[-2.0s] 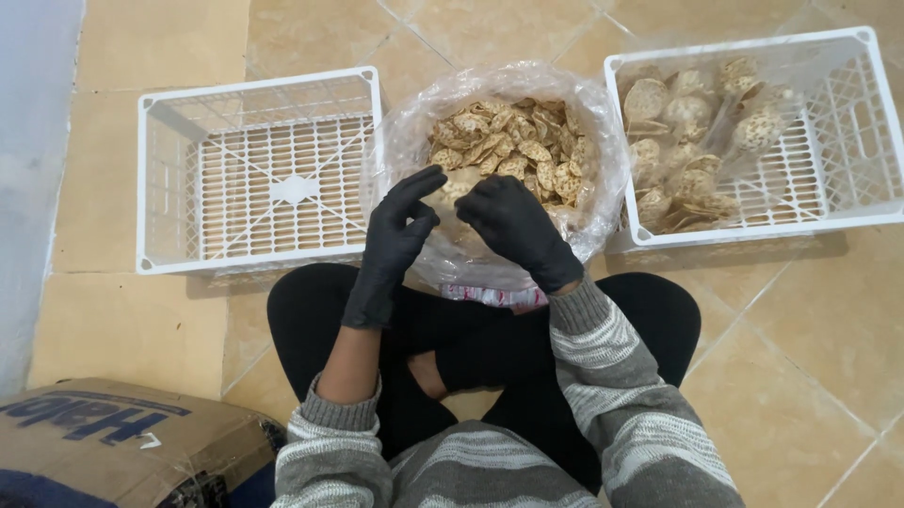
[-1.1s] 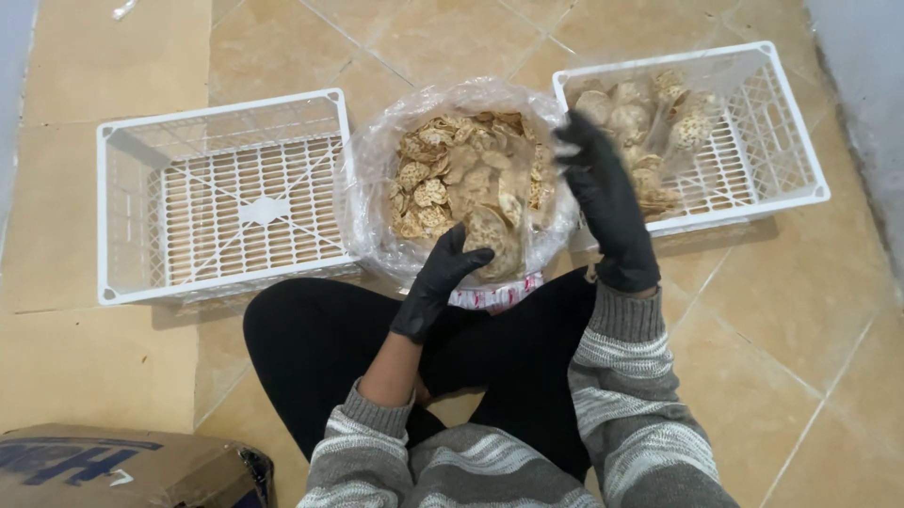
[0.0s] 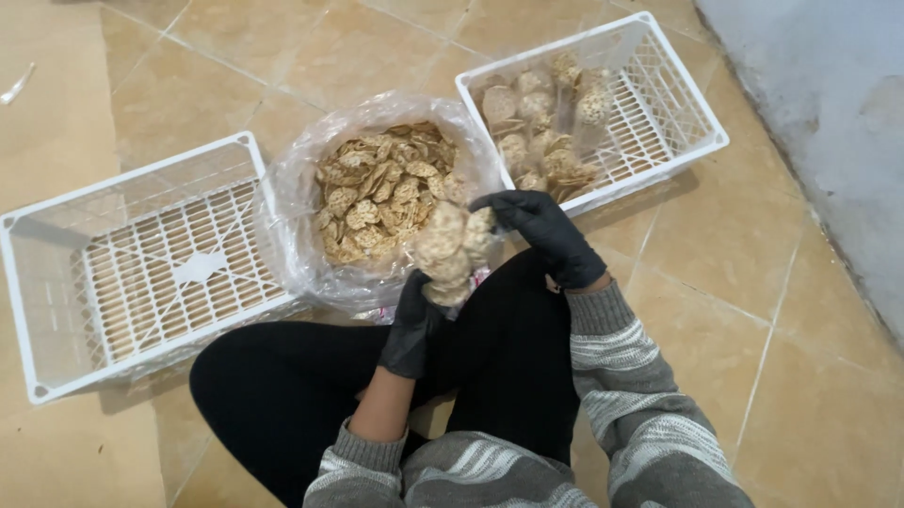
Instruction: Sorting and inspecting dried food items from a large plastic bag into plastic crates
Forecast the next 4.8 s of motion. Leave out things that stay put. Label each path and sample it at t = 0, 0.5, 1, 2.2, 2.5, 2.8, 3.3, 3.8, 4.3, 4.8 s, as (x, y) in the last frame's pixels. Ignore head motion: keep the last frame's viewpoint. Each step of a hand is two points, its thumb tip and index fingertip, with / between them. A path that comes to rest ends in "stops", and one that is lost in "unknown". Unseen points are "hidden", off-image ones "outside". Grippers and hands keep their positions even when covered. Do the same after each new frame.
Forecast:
small clear bag of chips: (455, 246) (512, 212) (679, 108) (583, 108) stops
small clear plastic bag: hidden hidden hidden hidden hidden hidden hidden (340, 318) (343, 234) (395, 144)
left hand: (457, 241)/(457, 228) (448, 257)/(446, 251) (389, 284)/(388, 271) (312, 306)/(308, 308) (364, 318)/(349, 319) (354, 294)/(343, 297) (373, 289)/(365, 292) (348, 300)/(341, 278) (294, 214)/(295, 215) (488, 361)/(474, 331)
right hand: (491, 200)/(479, 201) (570, 171)/(557, 149) (720, 32)/(704, 47) (639, 60)/(654, 31) (471, 154)/(467, 130) (416, 236)/(395, 220) (413, 232)/(395, 216) (382, 250)/(374, 222) (368, 208)/(367, 213) (425, 124)/(421, 134)

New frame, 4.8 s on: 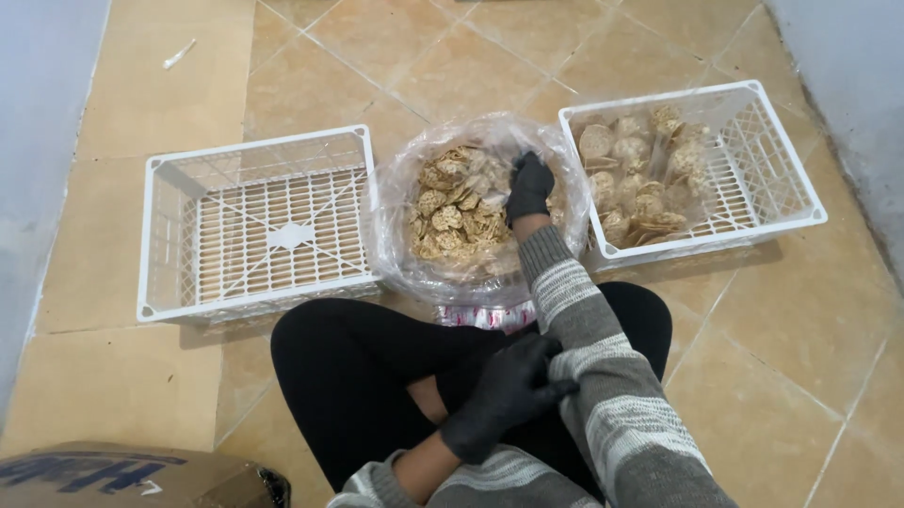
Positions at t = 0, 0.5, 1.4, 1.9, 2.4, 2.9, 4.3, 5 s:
small clear plastic bag: (494, 167) (513, 151) (418, 153) (432, 144) (462, 244) (479, 258) (477, 240) (472, 229)
left hand: (573, 384)/(560, 353) (566, 482)/(587, 472) (429, 173)/(423, 177) (418, 150)/(415, 158) (467, 228)/(450, 233) (494, 259)/(472, 249) (477, 243)/(473, 237) (463, 247)/(465, 231)
right hand: (527, 154)/(521, 162) (531, 138)/(532, 140) (442, 351)/(441, 308) outside/(418, 465) (472, 242)/(470, 218) (480, 233)/(476, 240) (475, 240)/(475, 225) (489, 227)/(494, 225)

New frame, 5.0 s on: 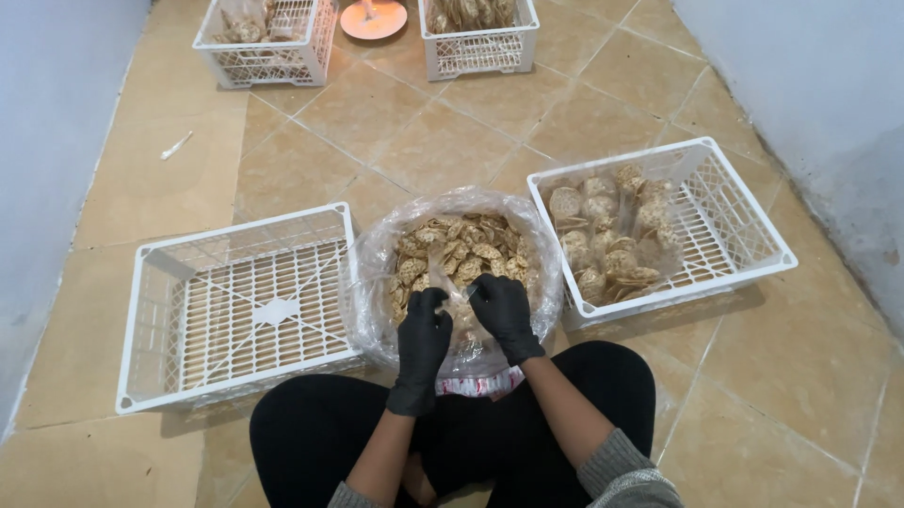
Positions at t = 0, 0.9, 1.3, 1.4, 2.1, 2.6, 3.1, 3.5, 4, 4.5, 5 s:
small clear plastic bag: (452, 294) (438, 300) (431, 301) (435, 296) (427, 289) (430, 293) (450, 290) (450, 280) (447, 290) (416, 260) (449, 277)
left hand: (443, 312)/(445, 297) (417, 322)/(427, 294) (414, 325)/(424, 298) (412, 321)/(421, 293) (415, 305)/(418, 274) (416, 299)/(418, 267) (436, 288)/(440, 262) (437, 274)/(443, 253) (430, 277)/(436, 253) (401, 252)/(409, 219) (438, 263)/(453, 242)
right hand: (470, 289)/(475, 287) (446, 294)/(451, 297) (440, 294)/(441, 294) (448, 276)/(450, 271) (451, 227)/(454, 218) (456, 235)/(450, 219) (476, 292)/(481, 281) (465, 304)/(477, 286) (465, 300)/(470, 290) (464, 292)/(470, 287) (507, 257)/(507, 247)

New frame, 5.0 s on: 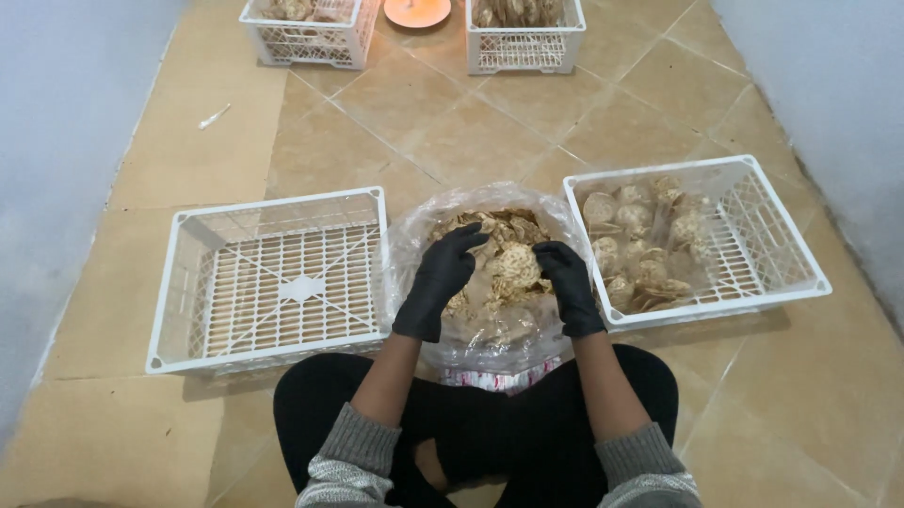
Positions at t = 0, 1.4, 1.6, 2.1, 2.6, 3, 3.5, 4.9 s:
small clear plastic bag: (480, 268) (484, 273) (470, 263) (442, 264) (402, 279) (388, 278) (423, 284) (462, 305)
left hand: (470, 254)/(487, 235) (478, 258)/(487, 230) (456, 249)/(467, 220) (428, 249)/(442, 220) (381, 273)/(408, 252) (368, 277)/(379, 248) (410, 284)/(421, 251) (449, 297)/(460, 269)
right hand: (538, 254)/(539, 244) (490, 265)/(484, 257) (518, 232)/(517, 220) (479, 286)/(483, 270) (477, 291)/(481, 280) (485, 269)/(480, 262) (491, 265)/(493, 256) (463, 279)/(469, 281)

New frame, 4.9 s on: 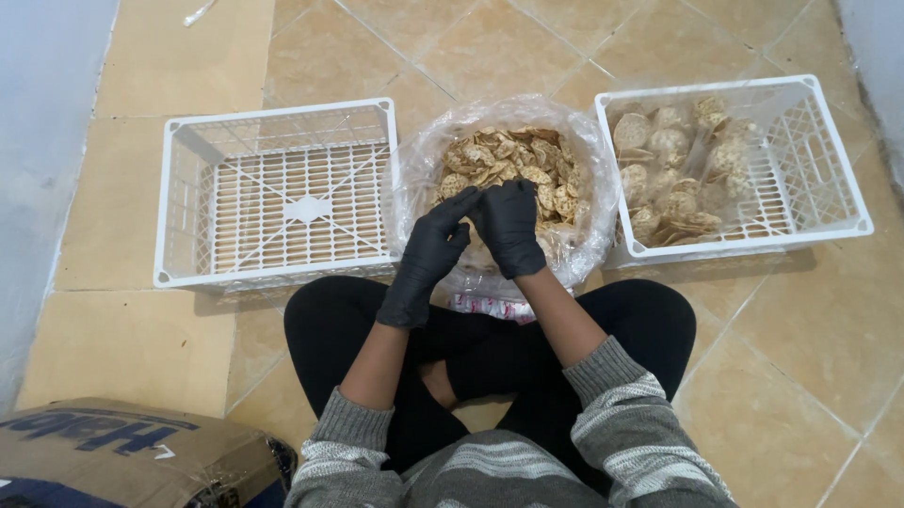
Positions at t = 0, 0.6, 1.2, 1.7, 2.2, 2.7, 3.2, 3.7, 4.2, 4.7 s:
small clear plastic bag: (477, 233) (470, 239) (464, 230) (466, 230) (469, 235) (456, 233) (397, 247) (422, 250) (457, 267) (464, 255)
round tempeh chip: hidden hidden hidden (500, 212) (483, 213) (492, 228) (518, 274) (518, 270) (466, 295) hidden
left hand: (465, 223)/(479, 193) (446, 234)/(470, 208) (439, 227)/(454, 197) (440, 229)/(457, 198) (448, 229)/(463, 198) (430, 242)/(456, 205) (344, 261)/(336, 235) (395, 276)/(385, 242) (439, 293)/(453, 256) (467, 308)/(479, 284)
right hand: (479, 206)/(486, 208) (467, 223)/(464, 213) (484, 232)/(492, 225) (505, 215)/(515, 207) (494, 223)/(509, 214) (513, 238)/(513, 233) (530, 290)/(540, 281) (533, 285)/(541, 280) (489, 324)/(486, 303) (467, 301)/(471, 282)

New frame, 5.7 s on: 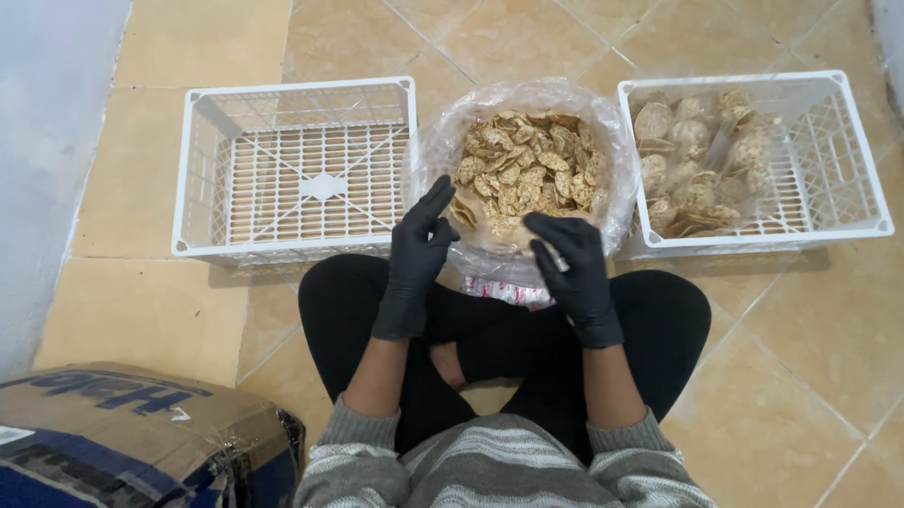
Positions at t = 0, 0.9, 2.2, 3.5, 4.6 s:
small clear plastic bag: (462, 220) (457, 212) (492, 195) (506, 225) (479, 210)
left hand: (446, 226)/(454, 189) (436, 222)/(445, 182) (470, 196)/(486, 163) (488, 206)/(503, 173) (466, 211)/(481, 175)
right hand: (533, 244)/(526, 224) (538, 157)/(542, 147) (535, 149)/(527, 131) (507, 212)/(501, 200) (573, 162)/(567, 153)

